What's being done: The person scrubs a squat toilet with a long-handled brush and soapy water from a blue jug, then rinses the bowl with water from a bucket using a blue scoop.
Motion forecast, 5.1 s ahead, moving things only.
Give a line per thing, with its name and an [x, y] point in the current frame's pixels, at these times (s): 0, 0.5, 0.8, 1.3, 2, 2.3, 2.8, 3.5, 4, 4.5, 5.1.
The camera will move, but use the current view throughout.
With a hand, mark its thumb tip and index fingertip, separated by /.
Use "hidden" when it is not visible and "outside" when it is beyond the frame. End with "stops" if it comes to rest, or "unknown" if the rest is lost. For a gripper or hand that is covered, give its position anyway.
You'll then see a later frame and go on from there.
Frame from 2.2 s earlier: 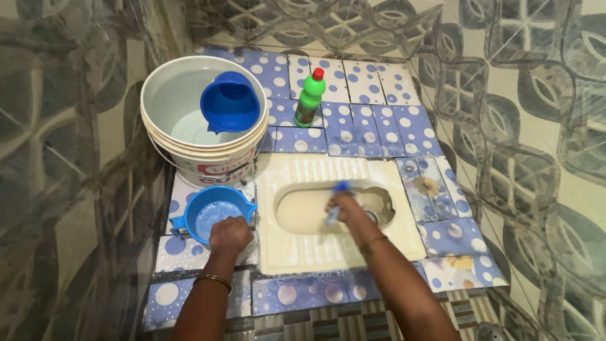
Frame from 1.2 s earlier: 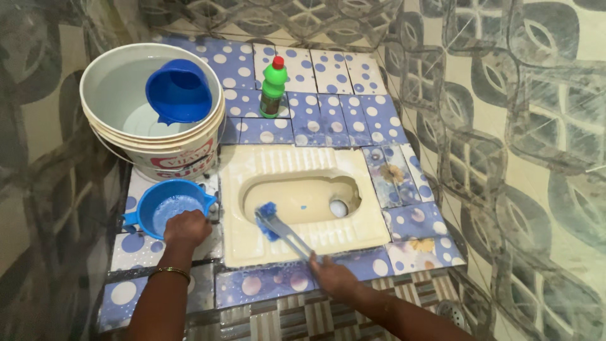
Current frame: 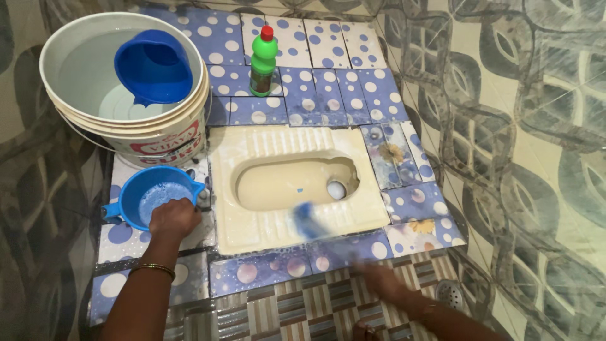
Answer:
long-handled blue toilet brush: [327, 239] [385, 237] [340, 227] [387, 222] [344, 225] [343, 209] [336, 203] [339, 210] [338, 199] [352, 215] [390, 199]
light blue jug: [157, 198] [155, 194] [156, 196] [156, 196] [154, 195] [172, 198] stops
dark blue scoop mug: [153, 68] [153, 68] [153, 68] [153, 68] [153, 68] [153, 68] [164, 73] [134, 67] [157, 62] [194, 75] [256, 61]
left hand: [195, 212]/[186, 211] [194, 208]/[184, 208] [195, 209]/[185, 209] [196, 210]/[187, 209] [195, 211]/[186, 209] [162, 112]/[135, 96] [137, 75]/[139, 54] [107, 81]/[94, 60] [114, 25]/[113, 35] [175, 33]/[167, 40] [237, 19]/[236, 7]
right hand: [356, 263]/[353, 267] [415, 267]/[401, 252] [368, 249]/[364, 259] [402, 260]/[407, 252] [368, 256]/[368, 254] [373, 255]/[372, 236] [370, 245]/[366, 230] [369, 247]/[367, 234] [363, 235]/[364, 225] [378, 249]/[377, 242] [396, 219]/[399, 212]

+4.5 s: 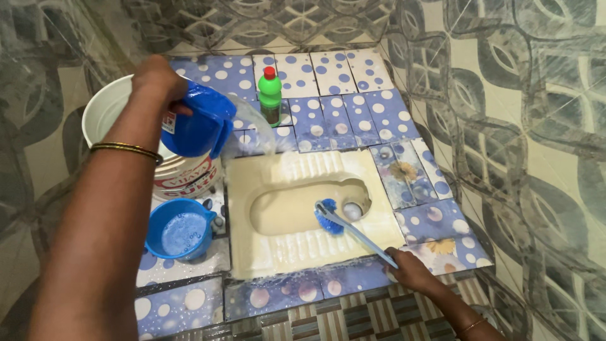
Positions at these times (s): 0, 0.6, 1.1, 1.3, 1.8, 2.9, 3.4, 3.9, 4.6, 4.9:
long-handled blue toilet brush: [358, 235] [397, 217] [444, 216] [444, 218] [456, 220] [421, 233] [399, 228] [398, 228] [395, 234] [385, 231]
dark blue scoop mug: [199, 120] [250, 103] [258, 117] [272, 149] [361, 154] [249, 199] [142, 93] [131, 124] [168, 126] [179, 105]
left hand: [182, 89]/[177, 95] [232, 72]/[231, 63] [249, 91]/[242, 79] [269, 105]/[267, 104] [354, 121]/[357, 115] [286, 208]/[288, 200] [188, 110]/[190, 90] [163, 125]/[162, 120] [151, 135]/[142, 127] [150, 101]/[146, 90]
right hand: [386, 268]/[385, 261] [404, 237]/[407, 229] [439, 226]/[441, 223] [439, 228]/[442, 224] [449, 223]/[449, 220] [420, 245]/[424, 237] [401, 242]/[404, 233] [400, 241]/[402, 232] [394, 246]/[398, 240] [381, 231]/[380, 229]

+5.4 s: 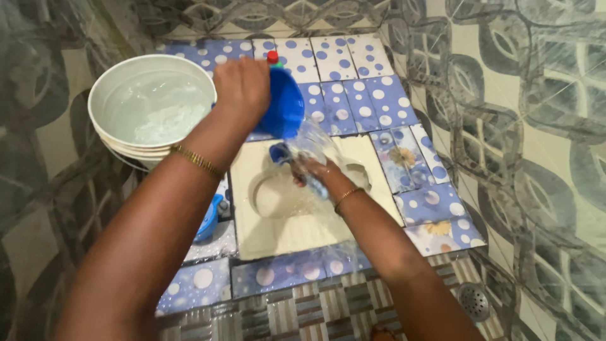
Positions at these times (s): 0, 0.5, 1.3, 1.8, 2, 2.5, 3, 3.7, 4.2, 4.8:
long-handled blue toilet brush: [305, 175] [308, 172] [399, 179] [279, 185] [339, 177] [294, 183] [268, 186] [283, 176] [302, 181] [317, 174]
light blue jug: [209, 218] [209, 218] [209, 218] [209, 218] [209, 218] [209, 218] [185, 210] [232, 174] [184, 219] [190, 220]
dark blue scoop mug: [278, 102] [229, 73] [180, 73] [145, 108] [150, 108] [157, 101] [160, 82] stops
left hand: [252, 77]/[253, 75] [250, 61]/[247, 52] [149, 72]/[141, 68] [146, 117]/[115, 115] [153, 118]/[133, 115] [164, 113]/[139, 91] [207, 241]/[198, 229] [238, 185]/[241, 181] [201, 241]/[203, 236] [215, 239]/[216, 234]
right hand: [295, 166]/[294, 165] [307, 180]/[302, 169] [399, 187]/[401, 173] [303, 203]/[297, 188] [334, 197]/[334, 180] [310, 209]/[303, 191] [292, 209]/[288, 195] [301, 205]/[297, 187] [306, 207]/[308, 190] [317, 198]/[321, 184]

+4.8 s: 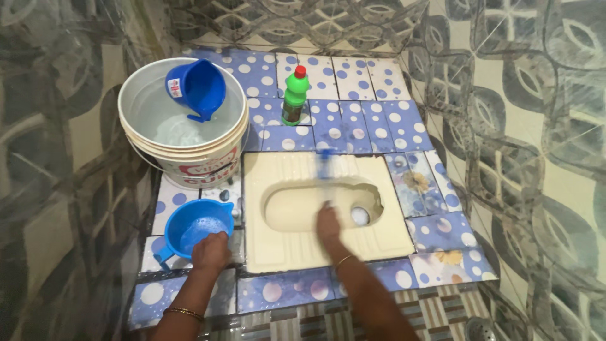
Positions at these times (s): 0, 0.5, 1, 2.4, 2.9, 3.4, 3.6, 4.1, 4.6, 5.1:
long-handled blue toilet brush: [326, 188] [367, 192] [383, 196] [283, 263] [275, 250] [329, 261] [283, 271] [410, 258] [393, 201] [390, 196]
right hand: [325, 212]/[330, 198] [355, 217]/[358, 215] [365, 211]/[371, 210] [324, 295]/[308, 272] [311, 279]/[300, 261] [359, 298]/[347, 281] [321, 296]/[314, 282] [441, 311]/[426, 277] [398, 227]/[403, 213] [393, 220]/[402, 208]

